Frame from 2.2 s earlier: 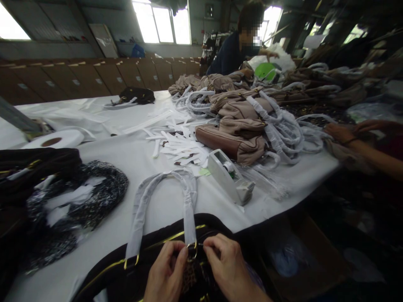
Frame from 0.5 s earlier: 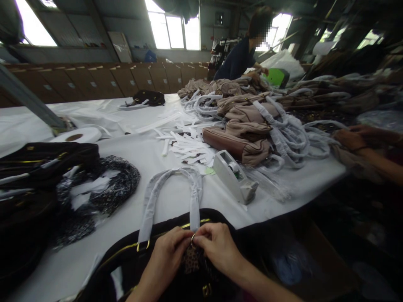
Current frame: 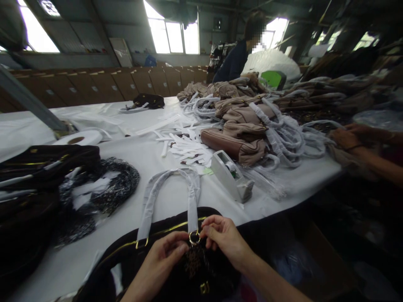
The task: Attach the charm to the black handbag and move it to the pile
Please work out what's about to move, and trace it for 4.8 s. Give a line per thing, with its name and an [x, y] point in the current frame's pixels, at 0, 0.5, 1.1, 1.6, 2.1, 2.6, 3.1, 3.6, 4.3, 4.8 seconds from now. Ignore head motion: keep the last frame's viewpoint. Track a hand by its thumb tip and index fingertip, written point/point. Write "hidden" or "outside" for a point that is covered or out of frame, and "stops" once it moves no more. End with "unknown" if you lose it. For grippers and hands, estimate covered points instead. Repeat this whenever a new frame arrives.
leopard-print charm with gold ring: [193, 259] [199, 257] [197, 255] [198, 255] [197, 255] [201, 259] [196, 258] [195, 257] [194, 254] [196, 251]
left hand: [189, 244]/[192, 237] [196, 245]/[199, 252] [192, 238]/[192, 242] [193, 240]/[193, 234] [186, 235]/[188, 239] [188, 233]/[191, 236] [191, 229]/[190, 240] [191, 225]/[188, 235] [186, 247]/[186, 256] [188, 236]/[189, 244]
right hand: [202, 226]/[202, 228] [204, 222]/[204, 223] [201, 226]/[201, 229] [208, 229]/[206, 240] [196, 230]/[191, 233] [191, 232]/[189, 235] [188, 228]/[187, 235] [196, 227]/[191, 236] [187, 221]/[188, 220] [201, 223]/[196, 229]

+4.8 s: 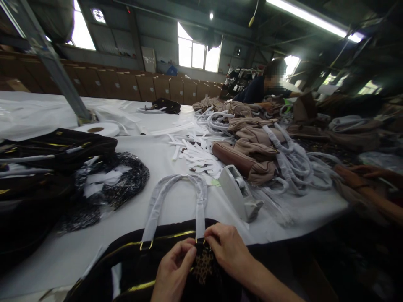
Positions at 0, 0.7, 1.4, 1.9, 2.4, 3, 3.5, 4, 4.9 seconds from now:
leopard-print charm with gold ring: [203, 265] [202, 269] [205, 263] [207, 264] [209, 264] [209, 270] [205, 276] [209, 267] [210, 263]
right hand: [210, 235]/[204, 241] [208, 246]/[204, 245] [207, 235]/[201, 242] unknown

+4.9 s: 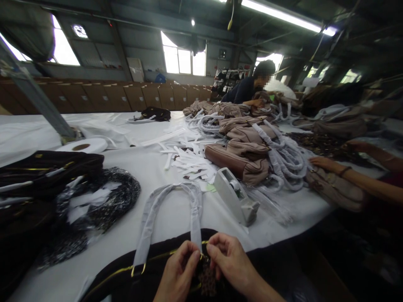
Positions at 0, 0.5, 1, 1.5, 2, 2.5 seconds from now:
right hand: [207, 245]/[207, 251] [204, 247]/[202, 252] [203, 247]/[202, 252] [203, 247]/[200, 256] unknown

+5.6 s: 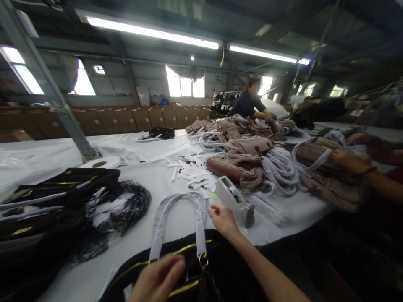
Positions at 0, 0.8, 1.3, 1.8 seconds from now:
large black handbag with white-wrapped handles: [179, 274] [177, 262] [173, 297] [177, 295]
leopard-print charm with gold ring: [206, 283] [206, 283] outside [206, 299]
left hand: [181, 243]/[180, 241] [184, 181]/[184, 183] [165, 181]/[168, 183] [163, 179]/[167, 180]
right hand: [210, 209]/[210, 208] [195, 195]/[202, 171] [175, 184]/[173, 184] [174, 183]/[172, 177]

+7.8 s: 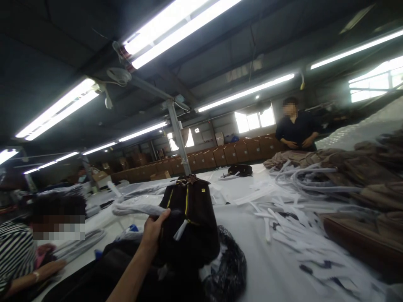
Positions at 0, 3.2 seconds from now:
large black handbag with white-wrapped handles: [104, 273] [108, 287]
small black handbag with gold logo: [188, 220] [175, 221]
left hand: [170, 211]/[169, 209] [119, 273]/[107, 268]

